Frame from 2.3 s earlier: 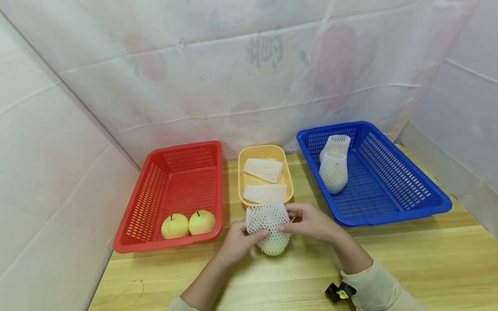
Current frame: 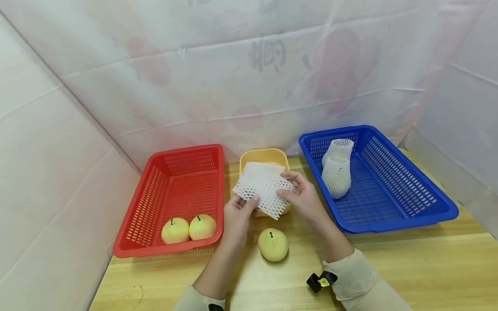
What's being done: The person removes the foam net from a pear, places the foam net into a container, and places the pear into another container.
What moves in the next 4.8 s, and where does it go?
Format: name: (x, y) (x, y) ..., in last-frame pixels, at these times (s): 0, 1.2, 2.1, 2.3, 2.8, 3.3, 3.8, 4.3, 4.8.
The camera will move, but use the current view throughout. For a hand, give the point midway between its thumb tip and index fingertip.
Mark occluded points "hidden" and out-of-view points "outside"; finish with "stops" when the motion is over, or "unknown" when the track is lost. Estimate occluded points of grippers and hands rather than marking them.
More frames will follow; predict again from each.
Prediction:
left hand: (260, 194) (269, 194) (275, 203) stops
right hand: (283, 184) (275, 178) (273, 199) (274, 198) (277, 196) (274, 203) (273, 241) (274, 242) (274, 235)

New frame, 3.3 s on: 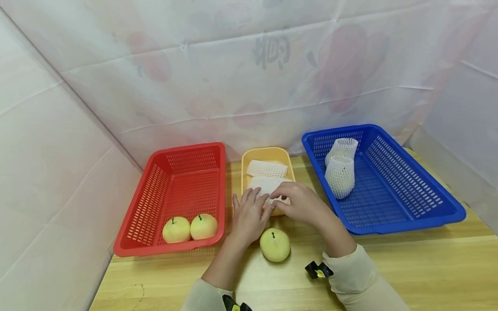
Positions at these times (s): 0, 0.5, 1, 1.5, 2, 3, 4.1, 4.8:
yellow pear: (275, 244) (275, 244) (275, 247) (276, 243) (278, 227) (271, 218) (269, 197) (264, 195)
left hand: (275, 202) (275, 203) (276, 204) (276, 202) (276, 203) (267, 196) (267, 188) (260, 186)
right hand: (276, 204) (275, 242) (277, 243) (276, 236) (276, 220) (269, 211) (270, 197) (268, 195)

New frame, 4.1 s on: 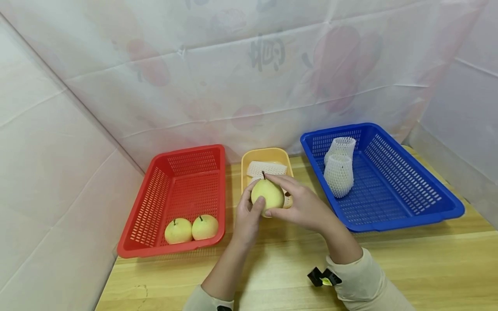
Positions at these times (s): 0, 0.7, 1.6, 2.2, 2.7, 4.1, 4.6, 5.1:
yellow pear: (268, 197) (263, 195) (224, 200) (198, 201) (166, 197) (167, 214) stops
left hand: (265, 188) (259, 186) (228, 194) (204, 195) (172, 191) (172, 209) (170, 216) (172, 214)
right hand: (268, 196) (267, 195) (225, 202) (207, 205) (211, 221) stops

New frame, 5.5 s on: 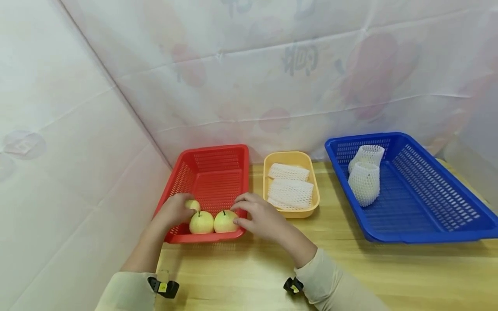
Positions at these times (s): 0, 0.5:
left hand: (196, 206) (199, 195)
right hand: (235, 218) (265, 184)

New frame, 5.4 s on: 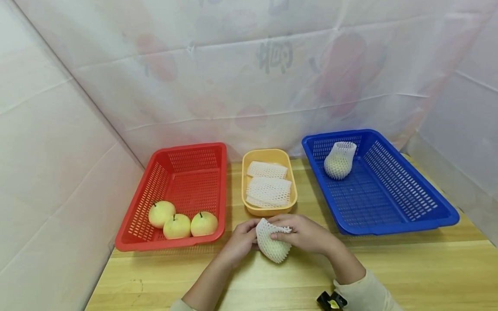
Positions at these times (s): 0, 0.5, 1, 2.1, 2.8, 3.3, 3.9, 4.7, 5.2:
white foam net: (273, 240) (274, 239) (274, 238) (275, 236) (275, 234) (275, 231) (274, 224) (274, 219) (273, 210)
left hand: (270, 227) (264, 218) (273, 230) (274, 233) (274, 231) (274, 228) (271, 222) (271, 222) (269, 216)
right hand: (271, 235) (271, 233) (281, 234) (282, 227) (284, 231) (285, 227) (284, 223) (285, 217) (287, 217)

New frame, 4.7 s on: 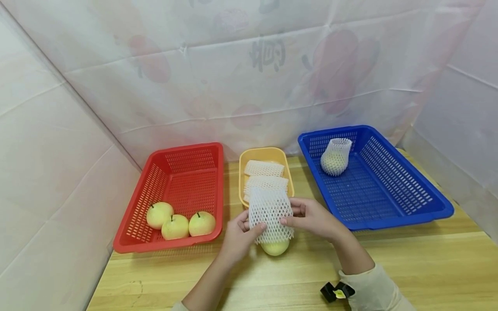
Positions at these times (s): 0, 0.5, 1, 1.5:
white foam net: (271, 217) (270, 208) (269, 195) (268, 186)
left hand: (268, 219) (267, 214) (264, 203) (262, 192)
right hand: (282, 215) (284, 214) (284, 199) (284, 190)

